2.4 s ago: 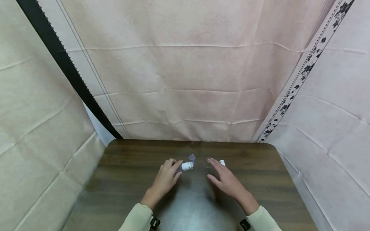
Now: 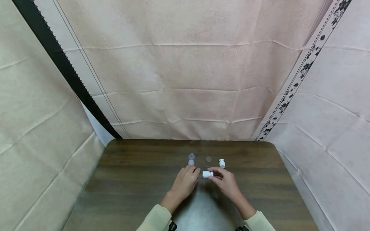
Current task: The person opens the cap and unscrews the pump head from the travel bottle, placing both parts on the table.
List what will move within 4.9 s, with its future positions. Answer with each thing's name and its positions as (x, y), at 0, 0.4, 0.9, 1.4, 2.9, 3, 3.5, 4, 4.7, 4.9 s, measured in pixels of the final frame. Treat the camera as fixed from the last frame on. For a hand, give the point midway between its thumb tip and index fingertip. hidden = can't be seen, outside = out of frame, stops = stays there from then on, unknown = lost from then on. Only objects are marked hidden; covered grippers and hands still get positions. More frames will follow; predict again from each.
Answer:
clear plastic travel bottle: (199, 175) (199, 176) (199, 176) (198, 177) (183, 173) (184, 173) (183, 174) (184, 174) (189, 175) (192, 174)
white pump head: (208, 174) (208, 175) (208, 176) (207, 176) (193, 169) (193, 168) (193, 169) (193, 169) (198, 172) (201, 172)
left hand: (198, 174) (199, 175) (199, 175) (195, 176) (186, 172) (186, 172) (186, 172) (186, 173) (189, 173) (192, 173)

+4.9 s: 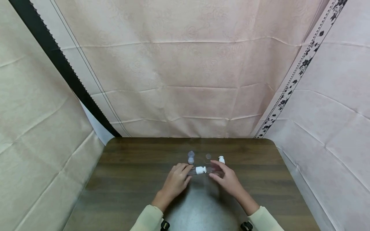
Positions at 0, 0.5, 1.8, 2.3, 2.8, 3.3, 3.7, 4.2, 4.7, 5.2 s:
clear plastic travel bottle: (191, 172) (200, 175) (202, 177) stops
white pump head: (201, 170) (208, 175) (211, 176) stops
left hand: (191, 171) (198, 173) (202, 176) stops
right hand: (208, 168) (209, 172) (210, 173) (210, 173) (210, 176) (211, 174) (213, 171) (211, 176) (211, 176) (213, 172)

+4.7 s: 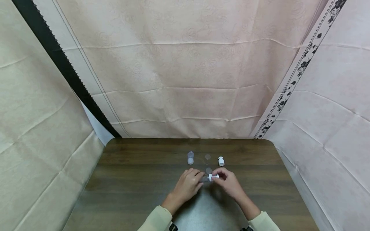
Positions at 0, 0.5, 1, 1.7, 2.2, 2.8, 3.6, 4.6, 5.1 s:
clear plastic travel bottle: (204, 179) (205, 178) (204, 177) (204, 177) (204, 176) (200, 175) (195, 174) (191, 172) (189, 169)
white pump head: (213, 177) (213, 176) (213, 173) (214, 172) (214, 169) (223, 164) (222, 171) (222, 175) (222, 175)
left hand: (203, 178) (203, 178) (203, 177) (204, 177) (204, 177) (199, 175) (194, 174) (192, 172) (190, 168)
right hand: (211, 176) (212, 172) (211, 173) (211, 173) (212, 169) (222, 164) (221, 170) stops

